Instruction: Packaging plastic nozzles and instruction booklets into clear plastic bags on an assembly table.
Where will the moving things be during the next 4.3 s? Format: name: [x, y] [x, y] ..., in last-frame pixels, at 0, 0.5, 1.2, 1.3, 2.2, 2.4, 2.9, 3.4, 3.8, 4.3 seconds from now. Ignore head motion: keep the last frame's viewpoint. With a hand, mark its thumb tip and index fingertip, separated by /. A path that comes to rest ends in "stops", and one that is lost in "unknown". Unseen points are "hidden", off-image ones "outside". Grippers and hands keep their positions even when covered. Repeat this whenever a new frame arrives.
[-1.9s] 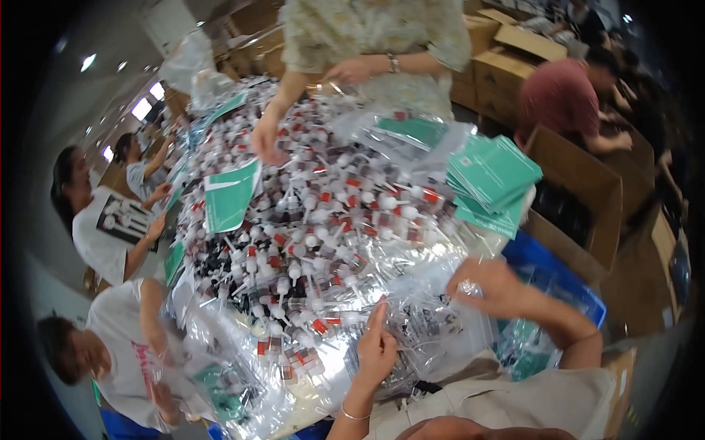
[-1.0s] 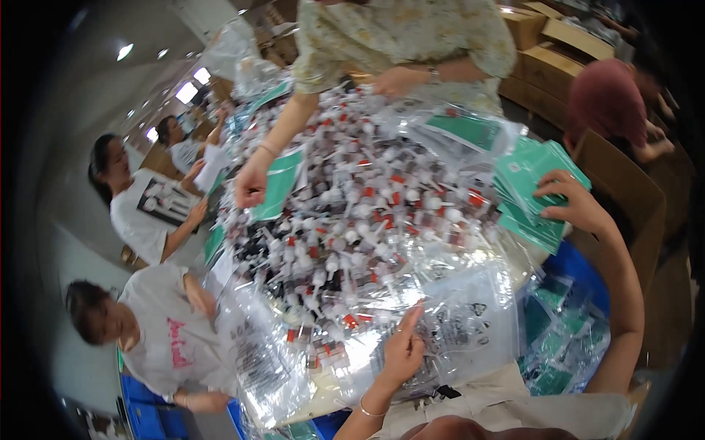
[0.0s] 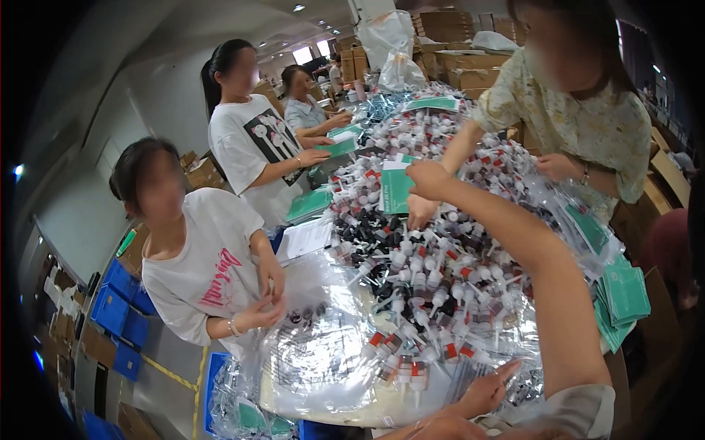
green instruction booklet with white sheet: [399, 187] [409, 187] [493, 285] [516, 324] [588, 326] [588, 395] [582, 388] [501, 395] [479, 388] [477, 398]
clear plastic bag: [501, 385] [485, 381] [513, 378] [514, 379] [520, 393] [509, 392] [516, 393] [516, 400] [498, 396] [497, 403]
left hand: [501, 386]/[516, 360] [505, 387]/[519, 360] [503, 373]/[513, 359] [498, 366]/[511, 355] [526, 389]/[527, 364] [520, 395]/[534, 356] [538, 421]/[567, 385] [548, 423]/[573, 382] [520, 395]/[527, 374] [525, 395]/[529, 375]
right hand: [413, 193]/[412, 181] [421, 187]/[420, 167] [499, 279]/[496, 266] [533, 316]/[530, 305] [614, 348]/[619, 330] [624, 380]/[622, 363] [609, 389]/[601, 394] [548, 403]/[543, 400] [486, 374]/[487, 356] [431, 381]/[425, 374]

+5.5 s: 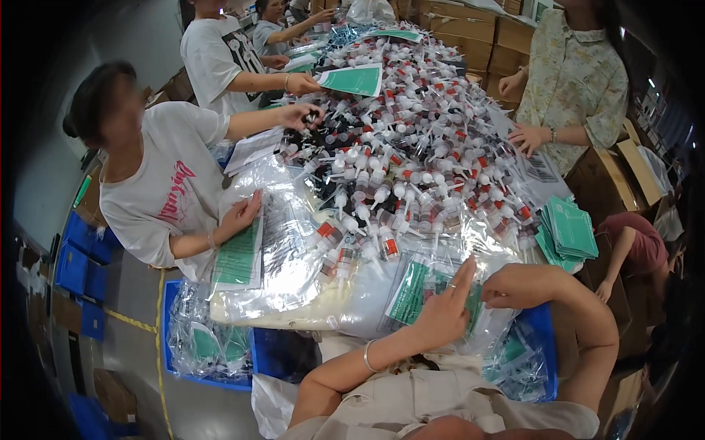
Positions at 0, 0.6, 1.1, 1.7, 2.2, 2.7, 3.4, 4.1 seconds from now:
clear plastic bag: [449, 297] [445, 310] [455, 303] [457, 307] [456, 297] stops
left hand: [463, 310]/[470, 264] [455, 306]/[447, 306] [454, 302]/[455, 271] [452, 300]/[459, 264] [468, 302]/[483, 270] stops
right hand: [484, 300]/[482, 296] [359, 262]/[359, 255] [366, 254]/[363, 248] [364, 218]/[364, 217] [445, 172]/[447, 178] [411, 136]/[416, 135] [435, 153]/[439, 153] [446, 129]/[442, 120]

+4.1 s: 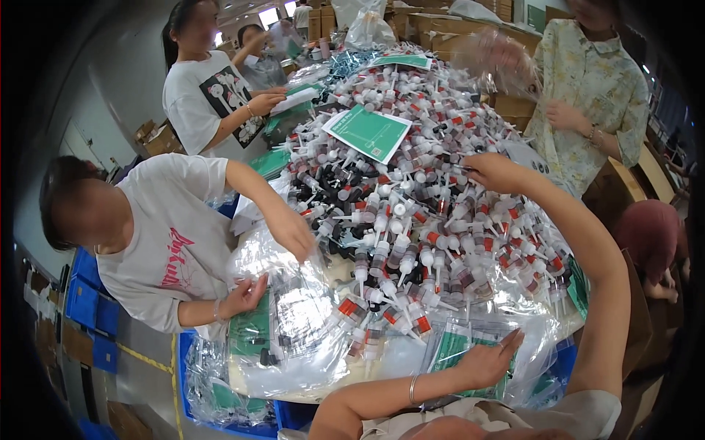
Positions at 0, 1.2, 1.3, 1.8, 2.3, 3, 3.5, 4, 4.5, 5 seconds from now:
green instruction booklet with white sheet: [466, 359] [465, 361] [467, 361] [469, 360] [467, 361] [468, 358] [470, 353] [469, 354] [471, 351] [483, 352]
clear plastic bag: [490, 354] [479, 360] [480, 360] [484, 359] [488, 358] [489, 355] [489, 350] [478, 348] [481, 343] [487, 345]
bunch of small black parts: [463, 164] hidden hidden [435, 183] [435, 193] [433, 208] [431, 221] [330, 231] [334, 219] [312, 206]
left hand: [503, 362]/[517, 332] [501, 362]/[514, 332] [500, 363]/[515, 331] [504, 362]/[518, 332] [502, 362]/[518, 332] [505, 359]/[520, 330] [509, 358]/[525, 329] [509, 366]/[506, 359] [509, 361]/[521, 335] [520, 357]/[517, 356]
right hand: [471, 177]/[466, 166] [434, 215]/[433, 206] [435, 212]/[435, 204] [431, 196]/[436, 190] [435, 207]/[437, 213] [419, 270]/[424, 255] [429, 208]/[414, 213] [339, 233]/[338, 226] [347, 224]/[347, 213] [320, 220]/[317, 209]

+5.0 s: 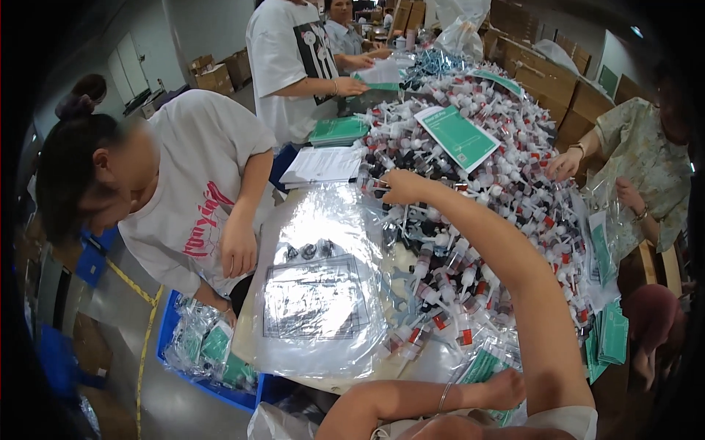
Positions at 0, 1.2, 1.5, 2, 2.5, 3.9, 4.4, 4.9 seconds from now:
green instruction booklet with white sheet: [488, 379] [483, 383] [485, 386] [522, 408] [532, 427] outside outside hidden
clear plastic bag: [493, 374] [489, 378] [501, 387] [514, 401] [510, 393] outside outside outside
bunch of small black parts: [380, 187] [415, 171] [533, 267] [544, 383] hidden hidden hidden hidden
left hand: [519, 393]/[516, 392] [514, 394]/[521, 386] [513, 383]/[534, 363] [538, 389]/[575, 367] [548, 374]/[589, 344] [567, 427]/[580, 418] [507, 416]/[518, 399] [522, 393]/[527, 388]
right hand: [384, 204]/[382, 192] [408, 184]/[403, 172] [528, 276]/[515, 253] [530, 394]/[525, 390] [504, 374]/[496, 360] outside outside [515, 403]/[519, 393]

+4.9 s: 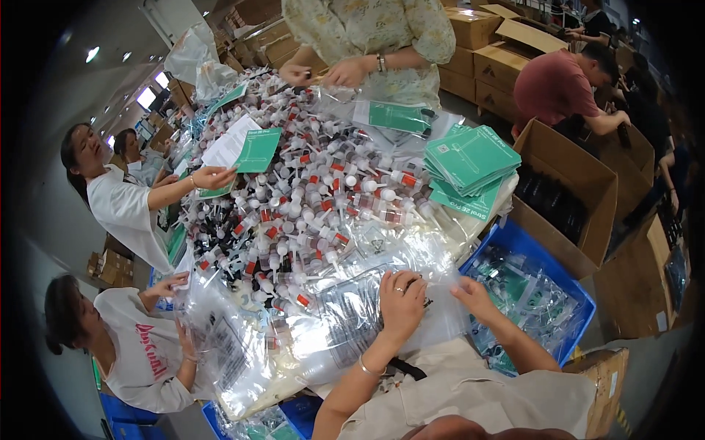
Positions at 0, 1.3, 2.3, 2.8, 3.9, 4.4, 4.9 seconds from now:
green instruction booklet with white sheet: [259, 151] [259, 151] [259, 151] [259, 151] [217, 179] [205, 207] [327, 269]
clear plastic bag: [380, 308] [371, 302] [372, 307] [366, 307] [349, 301] [370, 294] [377, 330]
left hand: [425, 290]/[423, 284] [375, 343]/[361, 319] [367, 330]/[365, 327] [363, 327]/[360, 309] [368, 296]/[366, 266] [368, 295]/[369, 270] [339, 288]/[344, 281]
right hand: [449, 295]/[448, 282] [370, 331]/[376, 331] [368, 331]/[377, 328] [371, 325]/[387, 333] [234, 194]/[231, 187] [238, 192]/[226, 189] [387, 290]/[365, 261]

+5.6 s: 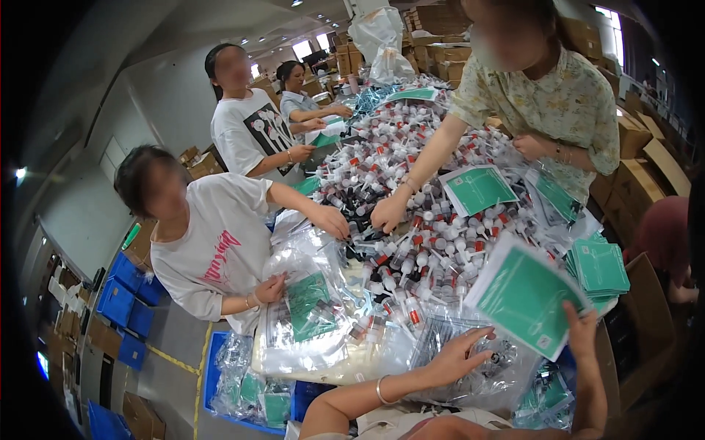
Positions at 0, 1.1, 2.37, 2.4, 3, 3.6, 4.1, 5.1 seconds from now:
green instruction booklet with white sheet: [529, 297] [549, 375] [461, 352] [456, 352] [436, 349] [431, 352] [419, 352] [415, 356]
clear plastic bag: [468, 363] [480, 362] [479, 357] [478, 358] [470, 356] [466, 356] [455, 357] [463, 371]
left hand: [486, 354]/[490, 335] [517, 384]/[545, 354] [483, 359]/[496, 321] [477, 357]/[489, 318] [471, 357]/[486, 323] [482, 357]/[493, 329] [487, 355]/[493, 310] [501, 340]/[510, 321]
right hand: [564, 304]/[563, 297] [575, 370]/[570, 366] [501, 355]/[498, 356] [510, 351]/[505, 353] [527, 293]/[527, 276] [422, 322]/[409, 315] [491, 350]/[488, 348] [399, 335]/[397, 327]

